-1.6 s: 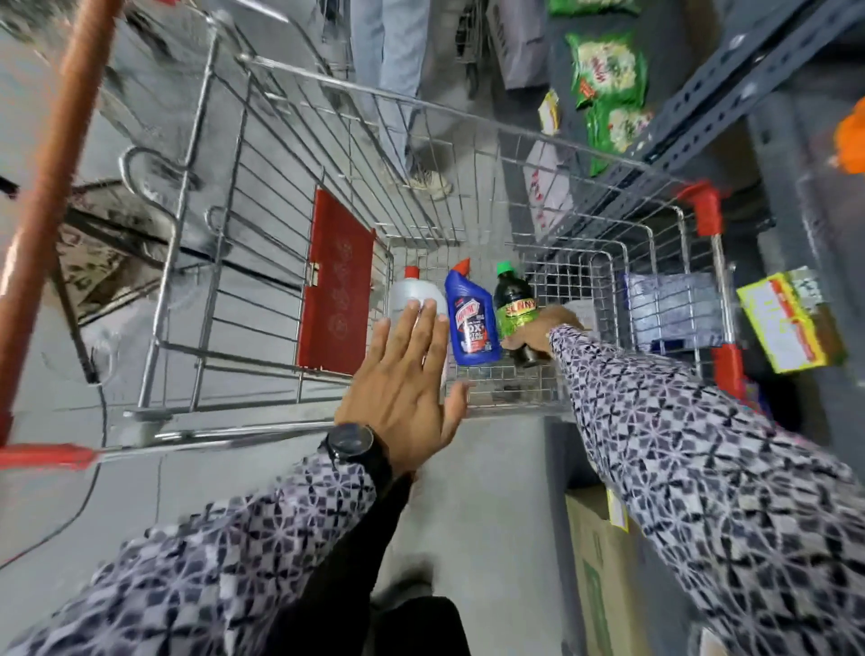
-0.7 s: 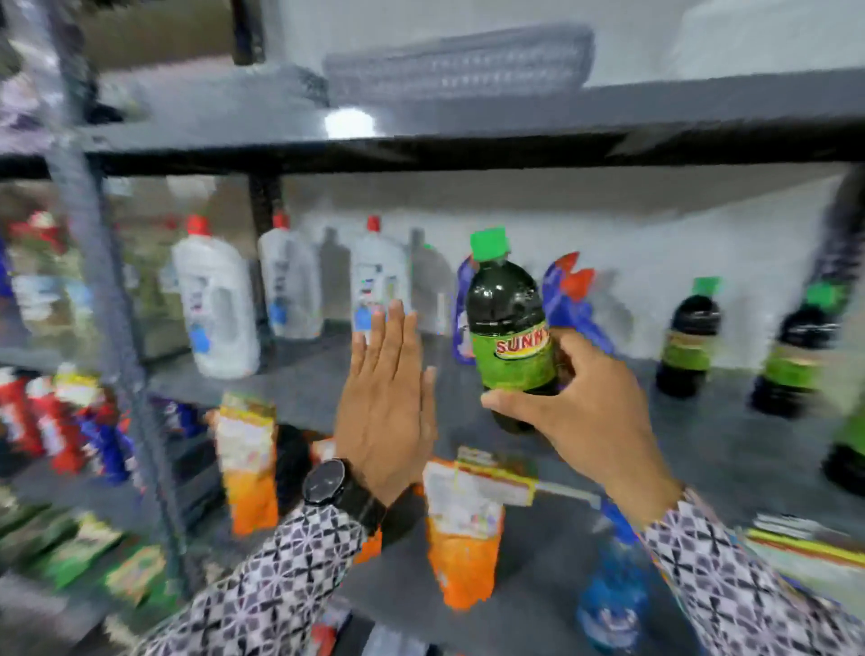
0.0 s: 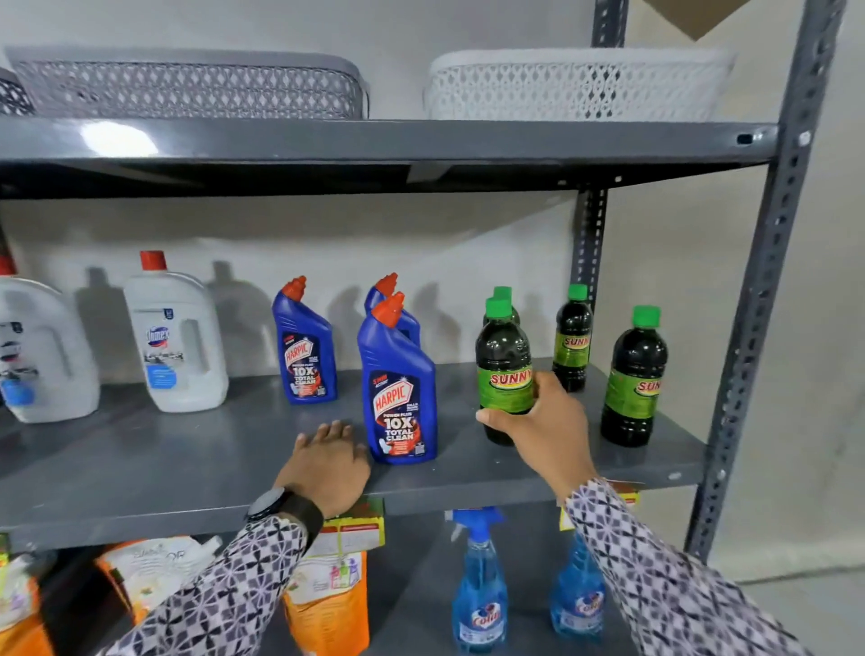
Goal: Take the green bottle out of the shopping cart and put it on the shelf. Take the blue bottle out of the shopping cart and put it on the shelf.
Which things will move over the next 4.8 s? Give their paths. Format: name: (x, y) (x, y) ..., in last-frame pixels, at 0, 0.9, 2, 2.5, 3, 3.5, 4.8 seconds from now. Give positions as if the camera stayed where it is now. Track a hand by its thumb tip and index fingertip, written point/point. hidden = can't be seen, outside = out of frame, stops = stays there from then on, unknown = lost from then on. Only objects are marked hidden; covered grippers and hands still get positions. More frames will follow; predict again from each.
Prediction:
blue Harpic bottle with red cap: hidden hidden outside outside outside (229, 399) hidden
left hand: (357, 447)/(347, 426) outside/(128, 612) outside outside outside (207, 443)/(207, 393) outside
right hand: (478, 414)/(514, 388) (279, 635)/(276, 544) outside outside (94, 640)/(79, 577) (254, 447)/(260, 408) outside

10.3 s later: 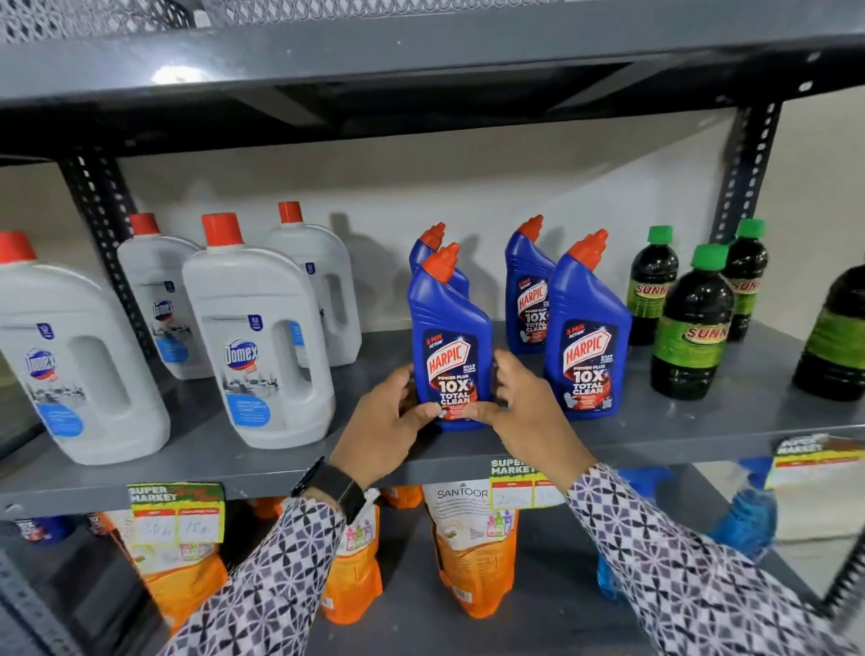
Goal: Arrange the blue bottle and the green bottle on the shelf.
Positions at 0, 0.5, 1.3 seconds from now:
dark Sunny bottle with green cap and label: (693, 327) (693, 327) (738, 327)
left hand: (437, 407)/(430, 369) (474, 403)/(487, 371) (740, 370)/(714, 326)
right hand: (461, 411)/(473, 362) (630, 413)/(627, 359) (751, 382)/(743, 337)

